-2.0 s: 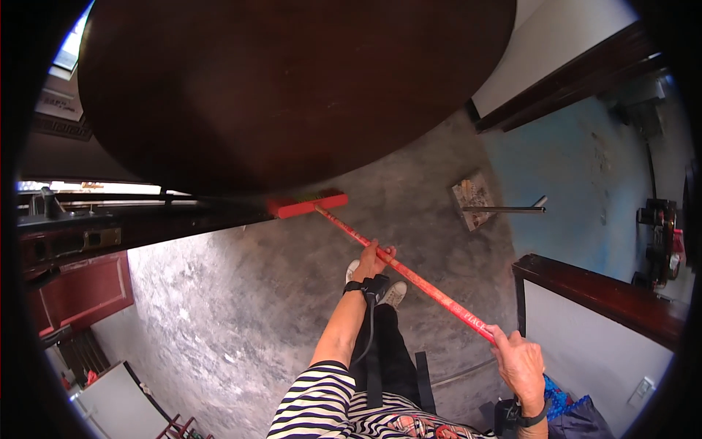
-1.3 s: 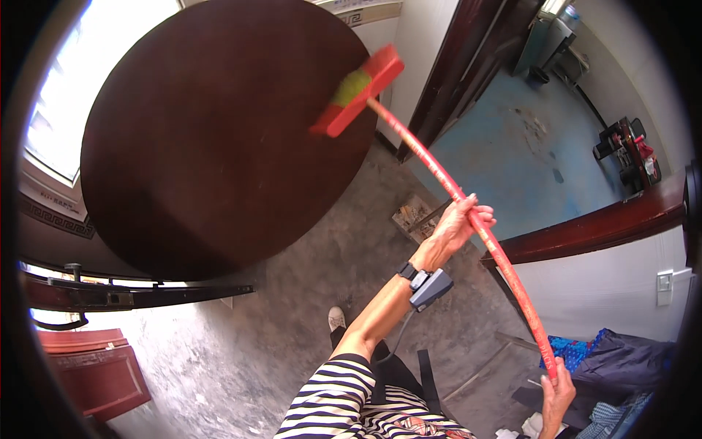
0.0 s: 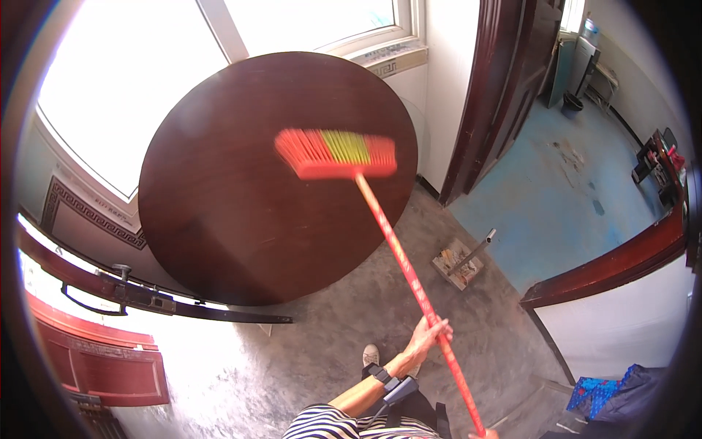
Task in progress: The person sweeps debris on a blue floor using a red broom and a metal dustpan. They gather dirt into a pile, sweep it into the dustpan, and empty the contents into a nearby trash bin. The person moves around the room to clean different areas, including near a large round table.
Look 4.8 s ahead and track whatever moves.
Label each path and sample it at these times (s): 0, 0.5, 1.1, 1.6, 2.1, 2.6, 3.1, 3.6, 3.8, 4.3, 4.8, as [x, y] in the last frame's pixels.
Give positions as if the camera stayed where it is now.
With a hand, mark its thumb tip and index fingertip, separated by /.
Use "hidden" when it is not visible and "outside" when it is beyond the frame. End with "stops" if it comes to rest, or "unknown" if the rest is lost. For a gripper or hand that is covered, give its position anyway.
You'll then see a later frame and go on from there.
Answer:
red broom: [393, 241] [355, 192] [388, 305] [352, 328] [399, 327] [350, 349] [389, 317] [395, 332] [412, 336] [528, 359] [544, 371]
left hand: [448, 321]/[443, 322] [409, 257]/[406, 260] [417, 330]/[417, 336] [381, 340]/[384, 343] [430, 338]/[429, 344] [373, 343]/[376, 344] [420, 316]/[423, 321] [420, 333]/[423, 337] [433, 337]/[434, 341] [504, 363]/[499, 372] [484, 261]/[470, 252]
right hand: [472, 435]/[473, 432] [454, 395]/[462, 388] [477, 432]/[487, 421] [477, 424]/[482, 417] [519, 434]/[523, 415] [446, 345]/[446, 339] [488, 345]/[490, 337] [499, 368]/[500, 360] [501, 375]/[503, 366] [583, 411]/[586, 401] [591, 410]/[594, 411]

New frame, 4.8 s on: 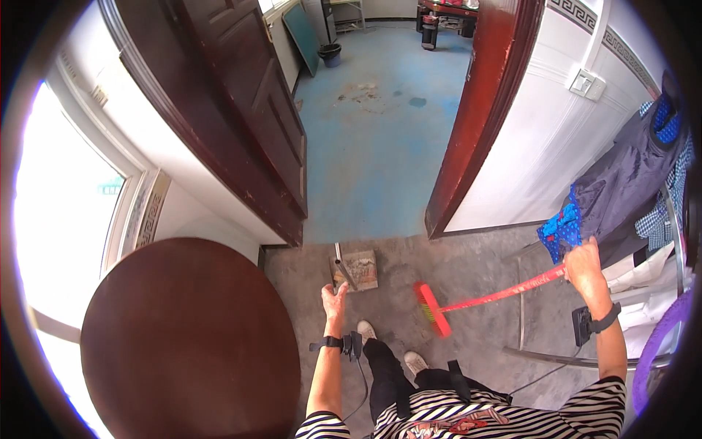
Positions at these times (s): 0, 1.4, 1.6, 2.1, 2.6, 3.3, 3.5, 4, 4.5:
red broom: [483, 300] [468, 276] [443, 245] [347, 266] [332, 277] [318, 225] [305, 221] [319, 222] [370, 185]
long-handled metal dustpan: [354, 271] [333, 307] [333, 324] [353, 366] [370, 373] [354, 359] [353, 358] [388, 356] [382, 341]
left hand: [344, 286]/[330, 287] [327, 330]/[326, 336] [327, 341]/[327, 347] [344, 379]/[350, 382] [363, 404]/[372, 405] [364, 404]/[373, 405] [369, 396]/[375, 395] [396, 388]/[403, 386] [399, 381]/[409, 379]
right hand: [564, 272]/[568, 270] [500, 274]/[491, 265] [483, 246]/[475, 235] [378, 252]/[373, 249] [351, 264]/[346, 264] [346, 203]/[343, 202] [326, 206]/[324, 205] [346, 207]/[344, 207] [396, 167]/[395, 165]

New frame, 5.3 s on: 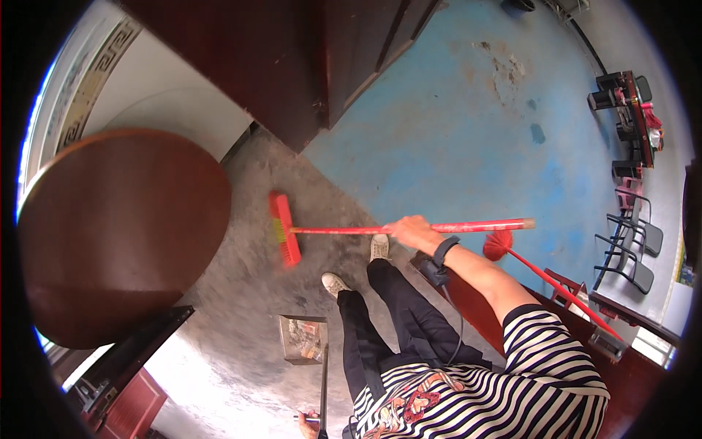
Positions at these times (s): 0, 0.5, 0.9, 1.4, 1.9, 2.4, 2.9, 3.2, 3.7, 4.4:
red broom: [362, 230] [474, 173] [497, 166] [494, 153] [496, 129] [414, 183] [456, 154] [504, 118] [441, 151] [474, 136]
long-handled metal dustpan: [304, 340] [317, 309] [323, 238] [336, 217] [435, 246] [461, 229] [465, 236] [467, 236] [469, 233] [483, 206]
left hand: [295, 408]/[303, 410] [284, 379]/[293, 382] [288, 309]/[300, 315] [329, 321]/[331, 317] [459, 308]/[460, 308] [510, 259]/[508, 261] [523, 251]/[521, 251] [524, 260]/[521, 258] [529, 256]/[525, 255] [529, 239]/[529, 238]
right hand: [395, 236]/[388, 229] [499, 199]/[499, 195] [520, 194]/[517, 193] [537, 175]/[533, 172] [541, 124]/[534, 119] [449, 161]/[437, 157] [503, 129]/[493, 125] [545, 105]/[537, 102] [492, 131]/[480, 126] [523, 113]/[511, 109]

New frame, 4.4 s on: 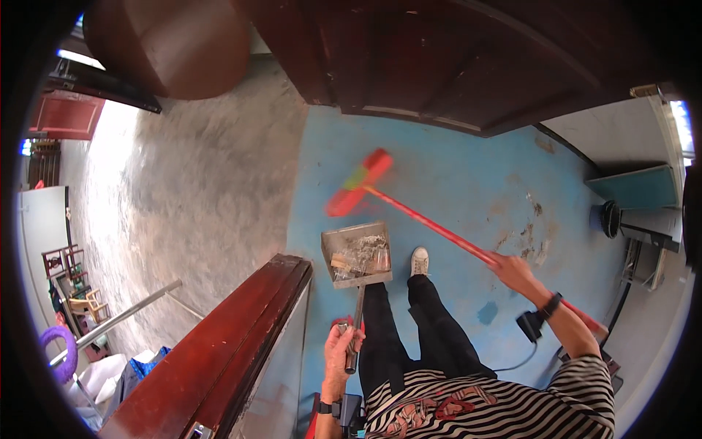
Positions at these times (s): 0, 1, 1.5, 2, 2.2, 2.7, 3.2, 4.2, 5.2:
red broom: [433, 226] [503, 228] [531, 268] [479, 260] [484, 273] [552, 289] [573, 202] [574, 276] [558, 271]
long-handled metal dustpan: [358, 257] [414, 253] [440, 245] [427, 276] [416, 288] [438, 267] [514, 219] [546, 219] [554, 226]
left hand: [349, 329]/[351, 329] [376, 315]/[378, 318] [396, 319]/[398, 320] [379, 342]/[382, 343] [370, 336]/[372, 338] [407, 308]/[404, 311] [492, 248]/[487, 252] [542, 224]/[535, 222] [551, 236]/[546, 229]
right hand: [490, 265]/[487, 251] [524, 268]/[523, 259] [552, 318]/[552, 310] [504, 293]/[503, 284] [505, 303]/[505, 294] [558, 324]/[559, 316] [574, 237]/[573, 232] [577, 322]/[574, 318] [556, 294]/[548, 295]

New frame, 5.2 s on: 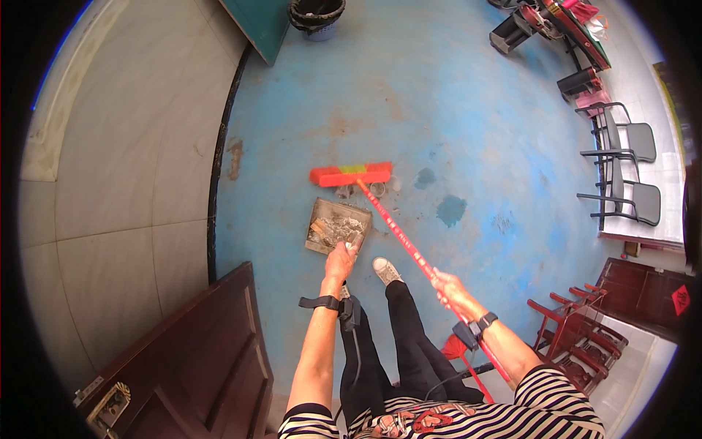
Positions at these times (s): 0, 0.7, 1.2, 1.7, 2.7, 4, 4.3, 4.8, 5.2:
red broom: [404, 239] [358, 169] [365, 220] [380, 273] [406, 292] [398, 306] [430, 296] [481, 289] [497, 291]
long-handled metal dustpan: [338, 228] [334, 224] [333, 222] [340, 234] [344, 236] [345, 240] [346, 238] [331, 249] [329, 259]
left hand: [352, 245]/[342, 250] [348, 261]/[334, 246] [341, 259]/[331, 245] [337, 261]/[330, 243] [334, 268]/[337, 250] [333, 269]/[332, 253] [319, 283]/[317, 271] [300, 305]/[297, 292] [286, 313]/[286, 311]
right hand: [433, 282]/[432, 272] [390, 210]/[389, 197] [398, 259]/[397, 244] [441, 337]/[434, 329] [444, 348]/[436, 346] [443, 365]/[436, 353] [463, 361]/[455, 349] [495, 347]/[494, 349] [505, 350]/[502, 354]

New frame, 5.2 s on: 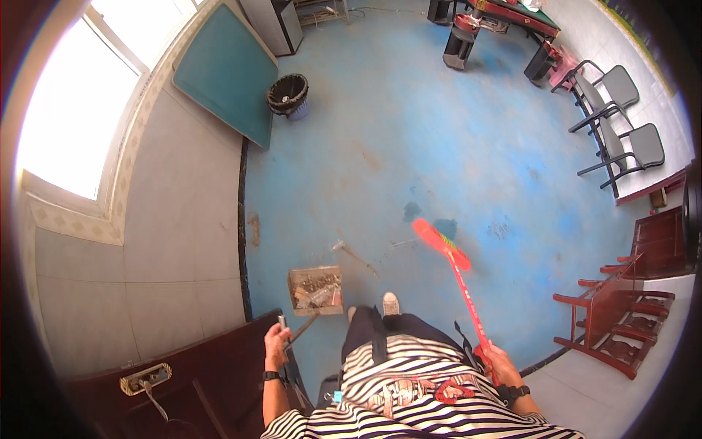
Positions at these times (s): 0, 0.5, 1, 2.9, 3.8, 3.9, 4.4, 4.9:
red broom: [465, 294] [462, 244] [470, 134] [400, 40] [379, 27] [376, 24] [364, 10] [374, 16]
long-handled metal dustpan: [315, 291] [312, 243] [311, 106] [289, 37] [280, 2] outside [267, 1] [332, 34]
left hand: [287, 332]/[288, 330] [274, 284]/[277, 283] [269, 131]/[264, 137] [279, 18]/[277, 19] outside outside [249, 1]/[246, 3] [314, 36]/[306, 41]
right hand: [485, 348]/[485, 352] [488, 294]/[485, 293] [510, 166]/[510, 170] [420, 29]/[421, 30] [406, 14]/[408, 22] [404, 10]/[407, 18] outside/[402, 0] outside/[409, 2]

